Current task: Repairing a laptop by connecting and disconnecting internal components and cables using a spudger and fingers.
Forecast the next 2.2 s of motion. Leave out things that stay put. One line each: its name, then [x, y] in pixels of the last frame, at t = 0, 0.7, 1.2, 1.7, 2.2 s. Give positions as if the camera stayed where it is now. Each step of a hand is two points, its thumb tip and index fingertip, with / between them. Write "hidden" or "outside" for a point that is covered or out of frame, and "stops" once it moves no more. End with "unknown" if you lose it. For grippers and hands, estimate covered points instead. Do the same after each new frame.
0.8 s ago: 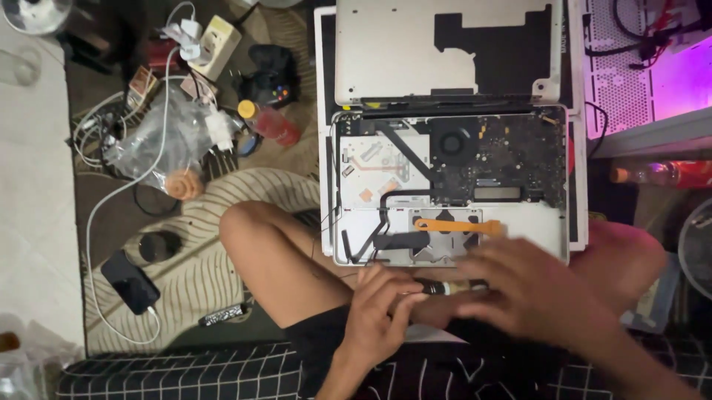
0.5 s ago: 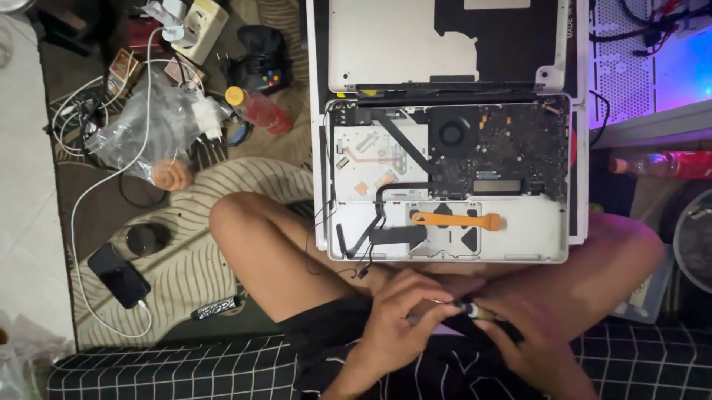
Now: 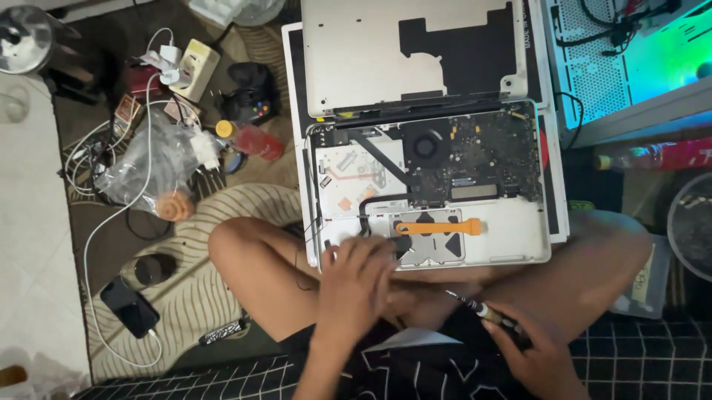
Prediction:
black and silver precision screwdriver: [491, 316] [492, 317] [482, 318] [477, 315] [514, 250]
black oblong laptop speaker: [396, 244] [300, 219] [321, 232] [330, 227] [330, 227]
left hand: [394, 269]/[395, 240] [305, 234]/[292, 211] [320, 240]/[316, 216] [411, 306]/[410, 286] [436, 258]/[439, 258]
right hand: [489, 331]/[488, 306] [490, 333]/[492, 309] [481, 334]/[482, 311] [480, 330]/[478, 307] [526, 256]/[562, 221]

